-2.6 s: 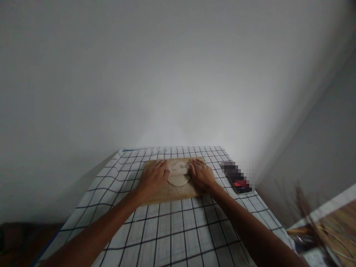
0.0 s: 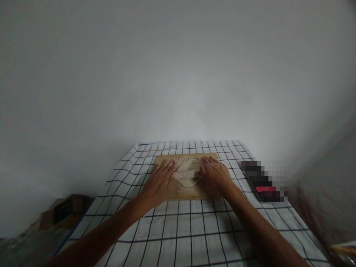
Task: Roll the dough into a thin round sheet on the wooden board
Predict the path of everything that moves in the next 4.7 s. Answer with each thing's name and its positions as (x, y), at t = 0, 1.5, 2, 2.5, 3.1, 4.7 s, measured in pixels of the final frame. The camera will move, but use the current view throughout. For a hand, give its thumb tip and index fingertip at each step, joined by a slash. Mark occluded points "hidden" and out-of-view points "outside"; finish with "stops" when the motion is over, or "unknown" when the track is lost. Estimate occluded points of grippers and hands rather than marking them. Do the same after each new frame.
wooden rolling pin: (188, 174) (193, 171) (191, 181) (192, 169) (199, 163) (193, 167)
left hand: (174, 175)/(179, 164) (180, 166)/(183, 157) (177, 204)/(183, 182) (184, 158)/(188, 153) (200, 146)/(197, 151) (184, 171)/(190, 165)

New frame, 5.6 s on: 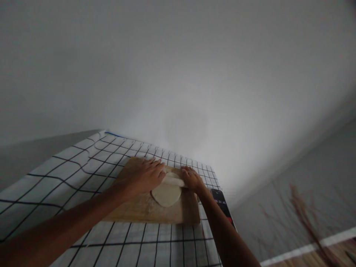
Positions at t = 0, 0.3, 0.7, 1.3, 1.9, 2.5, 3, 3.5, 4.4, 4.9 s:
wooden rolling pin: (173, 181) (172, 185) (173, 182) (192, 171) (190, 171) (190, 172) (190, 173) (186, 173) (168, 192) (169, 191)
flat round dough: (167, 191) (167, 191) (167, 191) (166, 189) (163, 200) (159, 187) (160, 184) (160, 187) (159, 194) (159, 194)
left hand: (163, 172)/(166, 168) (163, 175)/(167, 171) (166, 161)/(168, 152) (166, 178)/(176, 175) (175, 193)/(178, 184) (171, 173)/(171, 172) (164, 161)/(167, 158) unknown
right hand: (183, 175)/(179, 173) (184, 186)/(181, 179) (182, 195)/(181, 190) (195, 188)/(193, 187) (195, 189)/(192, 187) (195, 189)/(192, 188) (195, 189)/(192, 188) (192, 192)/(189, 190) (183, 187)/(178, 187) (183, 182)/(177, 177)

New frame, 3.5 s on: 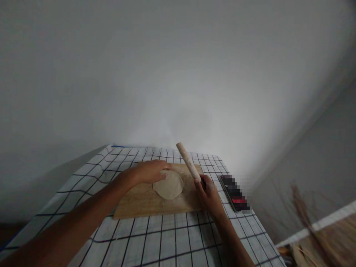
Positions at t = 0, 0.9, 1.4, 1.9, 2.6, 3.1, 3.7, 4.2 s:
wooden rolling pin: (190, 165) (178, 186) (178, 184) (177, 184) (176, 181) (177, 184) (171, 177) (175, 182)
right hand: (198, 180)/(196, 180) (190, 179)/(187, 179) (189, 174)/(184, 170) (188, 174)/(182, 170) (184, 169)/(180, 166) (188, 175)/(182, 171) (180, 164)/(178, 163) (186, 175)/(182, 171)

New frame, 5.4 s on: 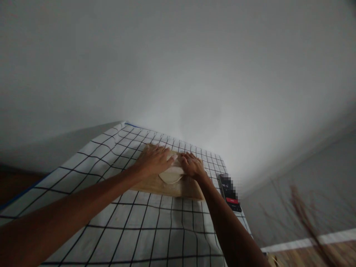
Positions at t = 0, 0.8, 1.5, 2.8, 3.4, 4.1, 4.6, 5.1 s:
wooden rolling pin: (175, 170) (174, 179) (173, 174) (174, 169) (168, 179) (167, 161) (163, 158) (169, 164)
left hand: (174, 159)/(170, 154) (170, 175)/(171, 164) (171, 169)/(172, 159) (172, 160)/(171, 153) (157, 183)/(167, 169) (162, 153)/(163, 152) (157, 148)/(158, 146) (157, 162)/(162, 155)
right hand: (184, 158)/(181, 155) (186, 177)/(183, 170) (184, 167)/(182, 163) (183, 160)/(181, 159) (181, 180)/(183, 168) (177, 145)/(178, 151) (173, 147)/(176, 148) (182, 157)/(181, 157)

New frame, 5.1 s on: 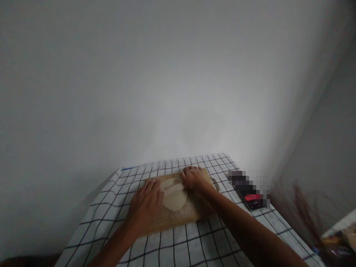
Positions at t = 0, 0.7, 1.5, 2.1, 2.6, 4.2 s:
wooden rolling pin: (173, 189) (171, 201) (164, 185) (164, 183) (170, 184) hidden
left hand: (160, 194)/(163, 184) (161, 216)/(166, 198) (157, 183)/(160, 181) (155, 182)/(158, 181) (160, 189)/(160, 183) (159, 193)/(158, 187)
right hand: (183, 176)/(183, 175) (182, 194)/(182, 181) (161, 168)/(168, 168) (168, 167)/(171, 166) (176, 169)/(177, 169) unknown

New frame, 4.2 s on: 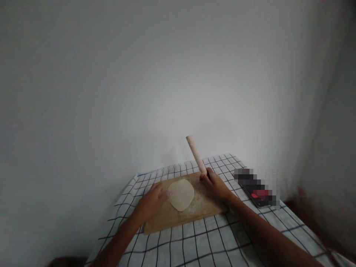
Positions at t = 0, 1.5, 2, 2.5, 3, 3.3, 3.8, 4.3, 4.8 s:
wooden rolling pin: hidden (203, 157) (187, 195) (189, 187) (189, 188) (190, 195) (188, 192) (186, 183) (188, 187)
left hand: (168, 194)/(168, 189) (178, 160)/(178, 161) (174, 191)/(178, 182) (178, 179)/(181, 176) (179, 182)/(181, 178) (180, 193)/(182, 184) (180, 190)/(182, 181) (178, 174)/(178, 180) (179, 180)/(180, 177)

